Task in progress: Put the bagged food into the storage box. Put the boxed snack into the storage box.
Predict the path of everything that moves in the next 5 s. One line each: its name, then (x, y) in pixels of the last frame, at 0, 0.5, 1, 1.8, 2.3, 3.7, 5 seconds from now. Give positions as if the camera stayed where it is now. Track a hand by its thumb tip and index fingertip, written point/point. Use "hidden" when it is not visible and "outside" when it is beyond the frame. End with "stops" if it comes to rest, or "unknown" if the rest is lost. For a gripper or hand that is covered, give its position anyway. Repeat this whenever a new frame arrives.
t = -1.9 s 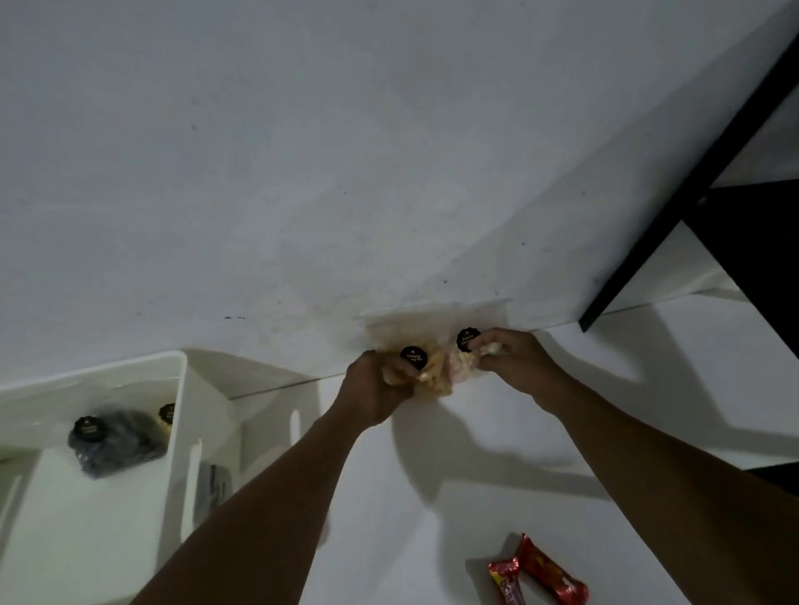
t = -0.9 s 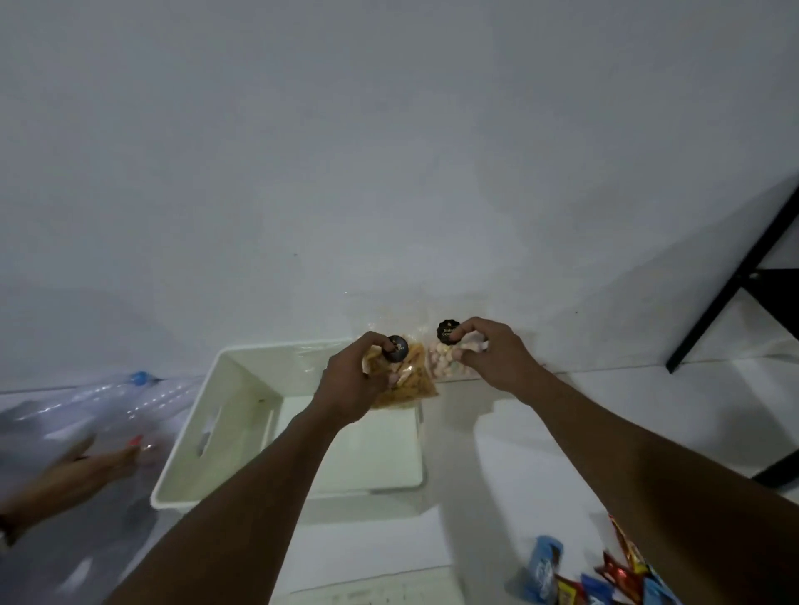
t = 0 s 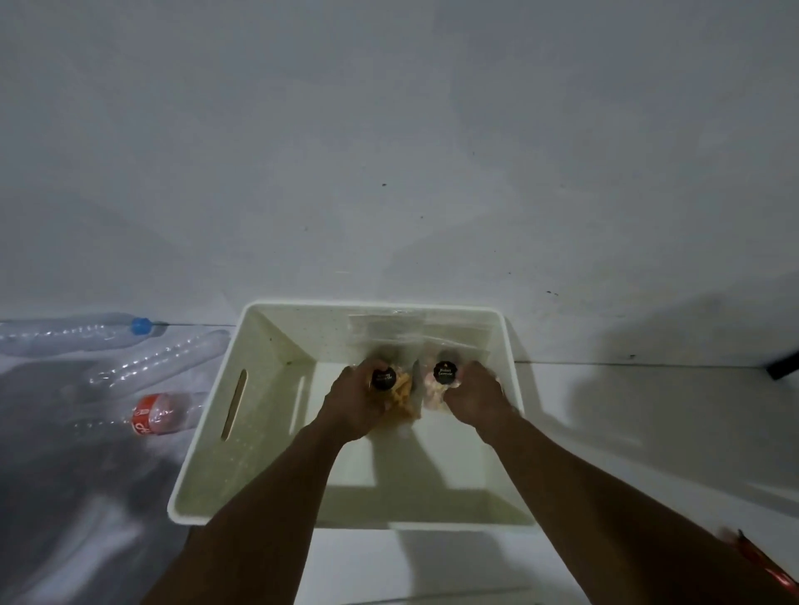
clear tub of light blue snack packets: hidden hidden hidden outside outside outside (304, 397)
clear tub of dark blue snack packets: hidden hidden outside outside outside outside (317, 449)
left hand: (389, 404)/(390, 372) (410, 419)/(406, 381) (679, 531)/(652, 472) outside outside outside (310, 413)/(295, 381)
right hand: (452, 394)/(458, 377) (483, 394)/(488, 378) (736, 528)/(740, 510) outside outside outside (314, 418)/(320, 390)

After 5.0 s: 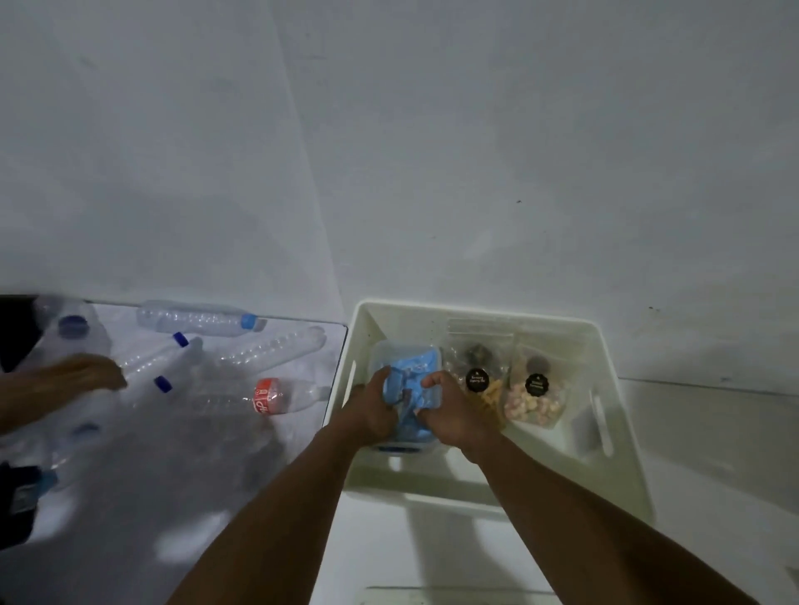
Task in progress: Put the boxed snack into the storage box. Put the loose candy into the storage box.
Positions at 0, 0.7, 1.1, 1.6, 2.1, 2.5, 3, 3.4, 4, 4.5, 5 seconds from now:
clear bag of orange snacks: (479, 387) (495, 400) (476, 387) stops
clear tub of dark blue snack packets: (406, 442) (390, 422) stops
large handful of blue and red candy bars: outside outside outside outside outside outside outside (714, 490) (534, 435) (538, 467) (538, 467)
left hand: (423, 405)/(401, 375) (519, 447)/(511, 429) (768, 574)/(773, 516) outside outside outside outside (717, 535)/(708, 476) (536, 465)/(535, 420) (541, 472)/(531, 420) (778, 559)/(772, 531)
right hand: (419, 410)/(423, 385) (568, 454)/(559, 441) outside outside outside outside outside (774, 508)/(772, 486) (575, 438)/(557, 421) (594, 456)/(570, 428) outside

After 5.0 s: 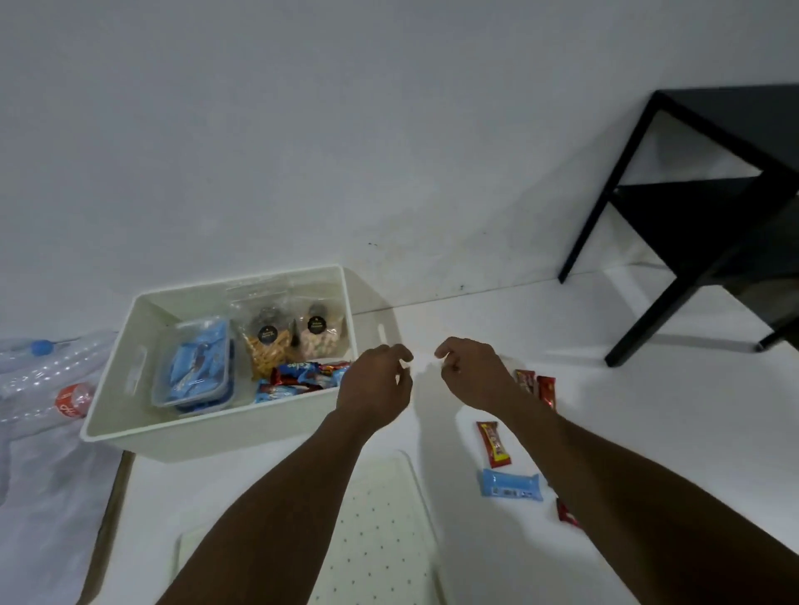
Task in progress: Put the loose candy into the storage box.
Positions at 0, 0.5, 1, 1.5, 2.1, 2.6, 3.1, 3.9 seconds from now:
small handful of red candy bars: (566, 509) (596, 489) (577, 420) (562, 401) (556, 402) (389, 313) (272, 327) (271, 389)
small handful of yellow and blue candy bars: (503, 465) (504, 464) (495, 425) (507, 411) (475, 415) (324, 329) (250, 350) (241, 395)
left hand: (409, 368)/(411, 355) (552, 495)/(524, 433) (535, 443)/(510, 393) (532, 421)/(515, 389) (490, 432)/(492, 412) (345, 329)/(353, 308) (257, 348)/(262, 334) (231, 410)/(229, 390)
right hand: (452, 369)/(440, 361) (571, 519)/(574, 464) (544, 447)/(544, 396) (544, 423)/(546, 400) (542, 422)/(536, 399) (380, 324)/(375, 294) (272, 345)/(269, 321) (297, 403)/(286, 392)

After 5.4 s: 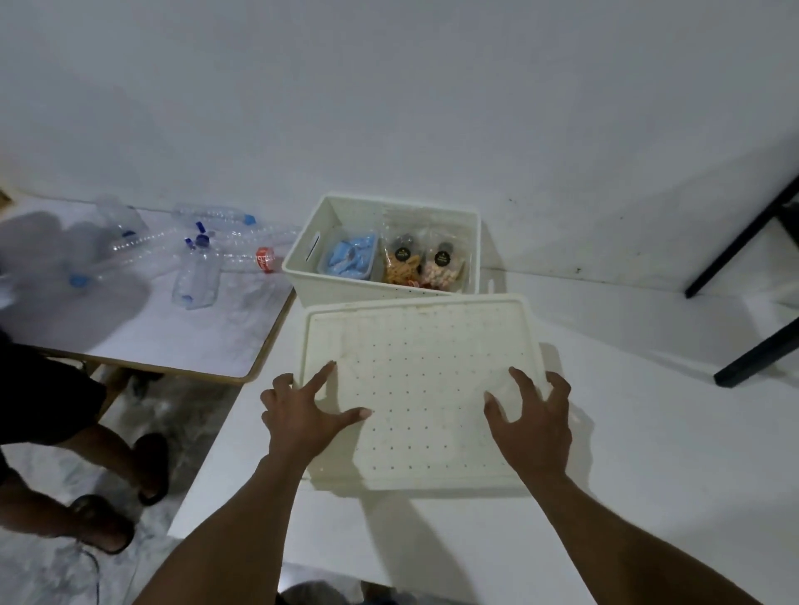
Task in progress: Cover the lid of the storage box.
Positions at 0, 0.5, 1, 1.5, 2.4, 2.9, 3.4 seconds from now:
white perforated box lid: (421, 393) (395, 268) (383, 234) (379, 242) (385, 241) (380, 233) (387, 234)
left hand: (370, 409)/(328, 361) (349, 266)/(317, 229) (346, 231)/(321, 204) (346, 238)/(322, 221) (349, 240)/(329, 223) (371, 255)/(360, 232) (426, 258)/(424, 237)
right hand: (489, 399)/(514, 375) (461, 282)/(488, 262) (436, 249)/(459, 237) (435, 253)/(455, 245) (448, 264)/(463, 253) (424, 266)/(437, 257) (461, 266)/(460, 250)

